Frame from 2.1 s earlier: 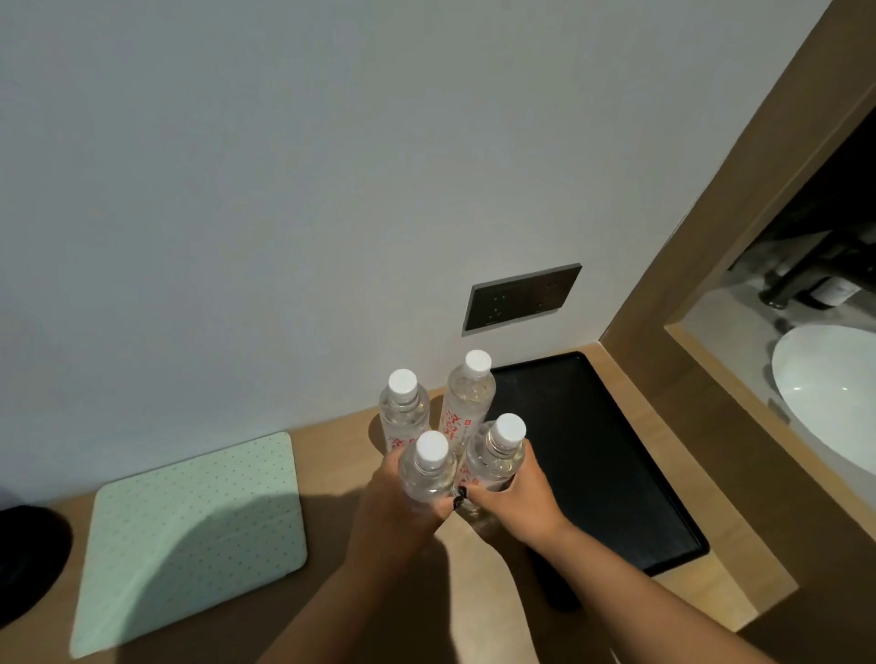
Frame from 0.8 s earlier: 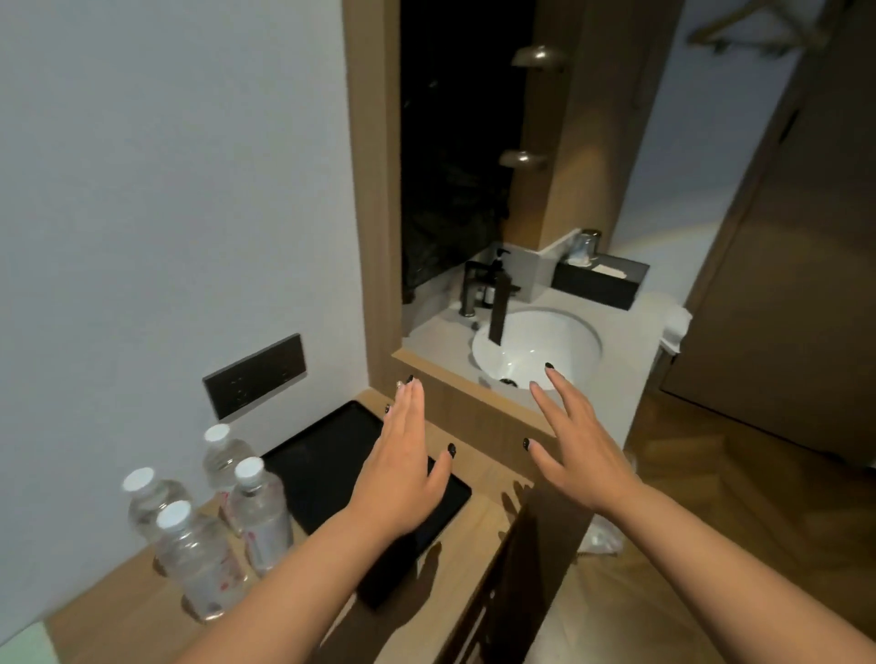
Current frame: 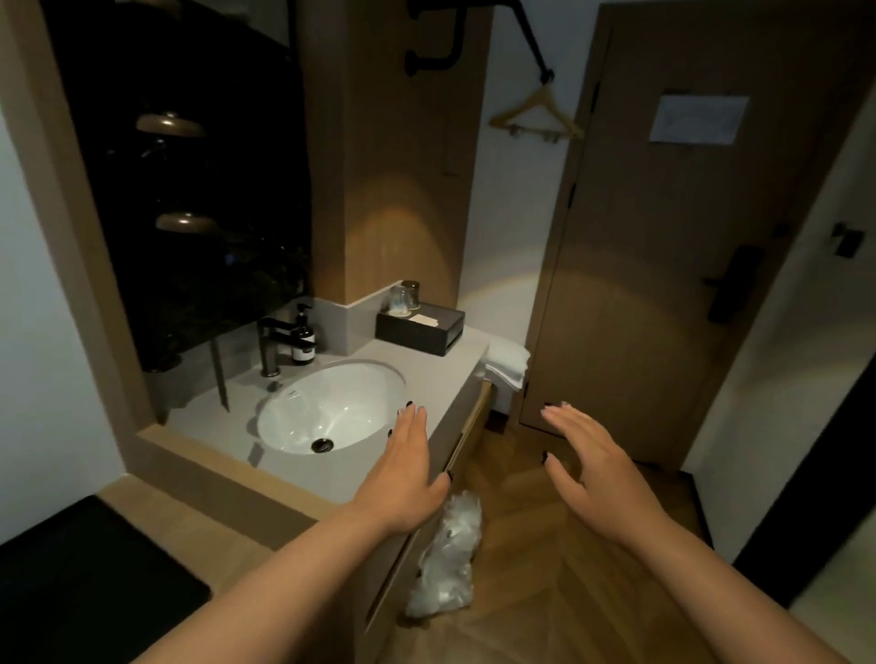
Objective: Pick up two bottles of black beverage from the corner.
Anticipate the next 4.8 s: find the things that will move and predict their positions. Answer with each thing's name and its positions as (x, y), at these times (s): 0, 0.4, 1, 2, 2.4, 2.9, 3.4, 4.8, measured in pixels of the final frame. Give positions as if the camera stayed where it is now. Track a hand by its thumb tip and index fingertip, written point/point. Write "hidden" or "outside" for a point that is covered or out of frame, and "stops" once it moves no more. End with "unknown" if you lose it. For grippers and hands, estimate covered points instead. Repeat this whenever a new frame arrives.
left hand: (451, 464)/(420, 396) (487, 391)/(467, 341) (511, 329)/(499, 298) (556, 306)/(542, 289) (528, 307)/(517, 298) (510, 307)/(497, 301) (484, 317)/(474, 316) (449, 376)/(447, 369)
right hand: (542, 453)/(537, 405) (534, 392)/(537, 354) (544, 335)/(548, 311) (588, 311)/(587, 298) (559, 303)/(557, 294) (533, 299)/(526, 293) (502, 305)/(492, 301) (460, 356)/(453, 357)

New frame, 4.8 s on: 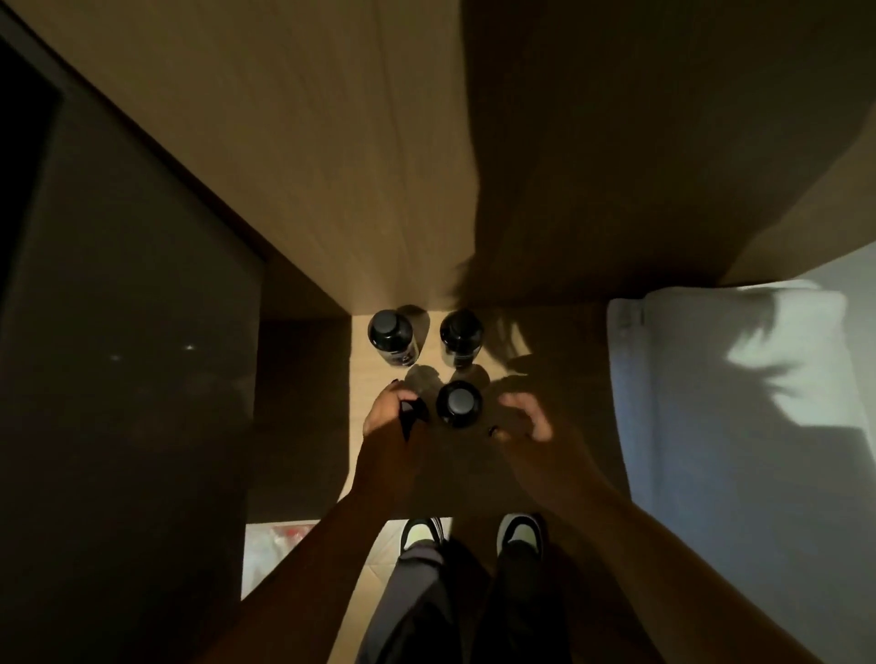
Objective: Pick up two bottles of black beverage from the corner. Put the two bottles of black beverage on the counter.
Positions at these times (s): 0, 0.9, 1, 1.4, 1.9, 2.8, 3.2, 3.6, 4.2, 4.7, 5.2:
black beverage bottle: (411, 413) (374, 403) (396, 407) (529, 428) (578, 425) (838, 387) hidden hidden hidden hidden hidden
black beverage bottle: (458, 403) (458, 403) (458, 403) (458, 403) (457, 399) (426, 393) hidden hidden hidden hidden hidden
left hand: (415, 418)/(427, 403) (318, 354)/(322, 349) (362, 353)/(363, 349) (443, 368)/(429, 349) (489, 414)/(448, 370) (329, 266)/(428, 280) unknown
right hand: (493, 430)/(492, 398) (402, 449)/(403, 381) (404, 470)/(412, 412) (510, 494)/(518, 455) (552, 477)/(559, 449) (782, 520)/(759, 407) unknown

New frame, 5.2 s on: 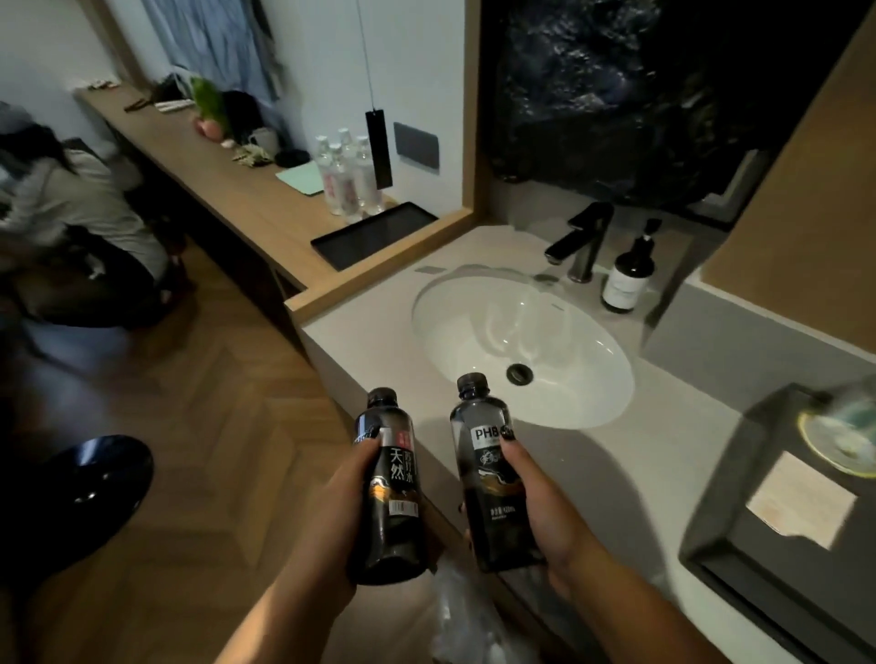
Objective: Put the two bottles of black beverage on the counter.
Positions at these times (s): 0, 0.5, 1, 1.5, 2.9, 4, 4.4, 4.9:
black beverage bottle: (490, 475) (410, 365) (290, 274) (269, 218) (307, 175) (309, 190) (308, 191) (303, 196)
black beverage bottle: (387, 487) (347, 401) (283, 318) (268, 281) (315, 241) (345, 260) (342, 251) (345, 238)
left hand: (389, 437)/(407, 461) (324, 334)/(354, 357) (233, 238)/(260, 260) (214, 195)/(236, 218) (281, 160)/(284, 165) (298, 188)/(305, 178) (291, 168)/(304, 150) (294, 142)/(300, 125)
right hand: (495, 449)/(462, 480) (412, 336)/(389, 370) (296, 254)/(280, 274) (269, 198)/(266, 220) (296, 173)/(309, 173) (299, 195)/(309, 181) (299, 193)/(317, 185) (303, 178)/(328, 169)

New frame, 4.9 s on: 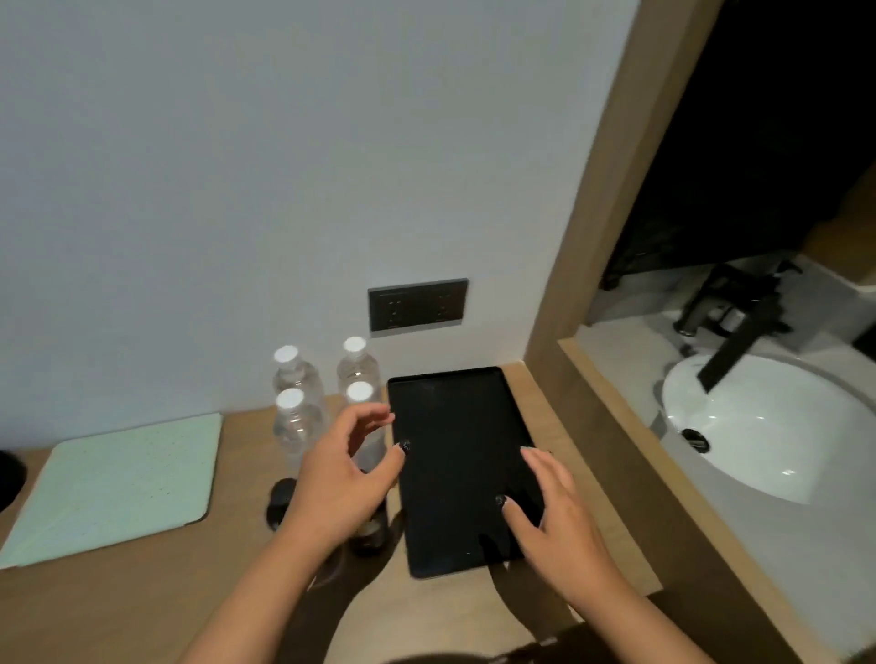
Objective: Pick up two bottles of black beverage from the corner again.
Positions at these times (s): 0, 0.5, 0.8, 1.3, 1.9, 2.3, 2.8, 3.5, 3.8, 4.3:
left hand: (403, 451)/(397, 409) (872, 610)/(850, 531) outside outside outside outside outside outside outside outside
right hand: (503, 491)/(519, 435) outside outside outside outside outside outside outside outside outside

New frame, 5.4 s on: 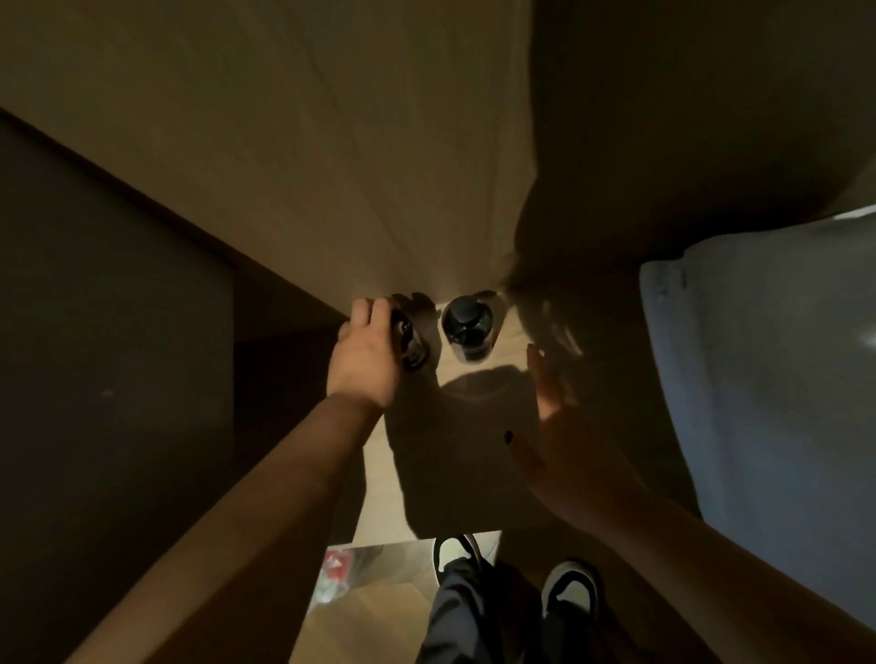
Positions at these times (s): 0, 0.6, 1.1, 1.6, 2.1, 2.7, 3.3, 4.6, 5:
black beverage bottle: (402, 340) (387, 393) (435, 419) (394, 448) (366, 439) (355, 473) hidden hidden hidden
black beverage bottle: (468, 327) (468, 327) (468, 327) (468, 327) (469, 332) (505, 304) hidden hidden hidden
left hand: (387, 339)/(391, 306) (329, 350)/(326, 318) (409, 374)/(410, 357) (308, 381)/(381, 377) (346, 374)/(368, 374) (326, 375)/(359, 383) unknown
right hand: (506, 427)/(533, 341) (422, 464)/(452, 356) (426, 517)/(435, 450) (501, 447)/(484, 418) (458, 327)/(457, 297) (586, 175)/(597, 154) unknown

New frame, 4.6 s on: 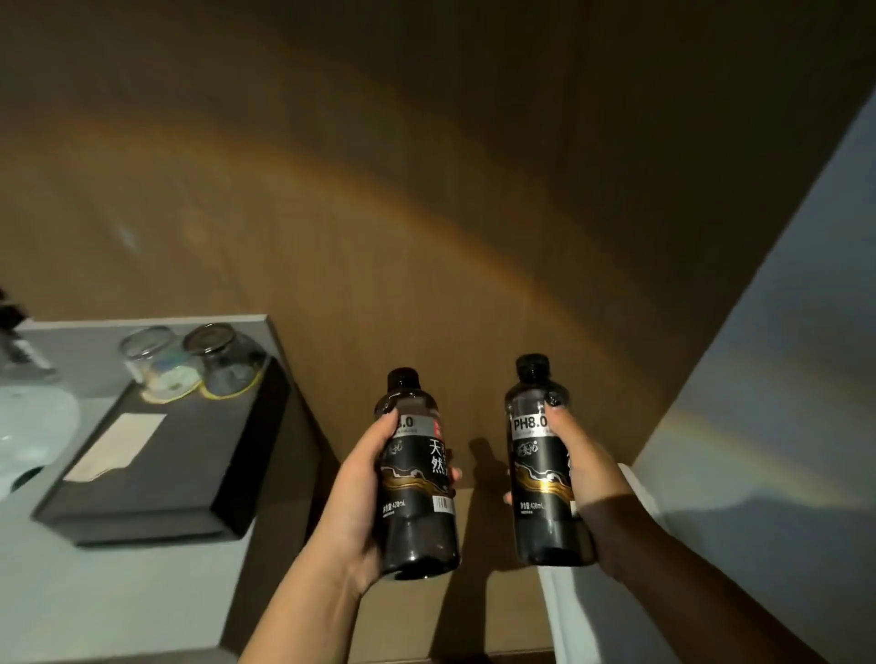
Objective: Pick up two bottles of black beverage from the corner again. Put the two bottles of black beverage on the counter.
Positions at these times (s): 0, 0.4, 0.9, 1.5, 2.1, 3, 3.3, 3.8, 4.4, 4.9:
black beverage bottle: (413, 475) (44, 585) outside outside outside outside outside outside outside hidden
black beverage bottle: (546, 463) (184, 557) outside outside outside outside outside outside outside outside
left hand: (409, 416)/(446, 431) (15, 521)/(114, 516) outside outside outside outside outside outside outside outside
right hand: (539, 425)/(524, 447) (198, 492)/(206, 514) outside outside outside outside outside outside outside outside

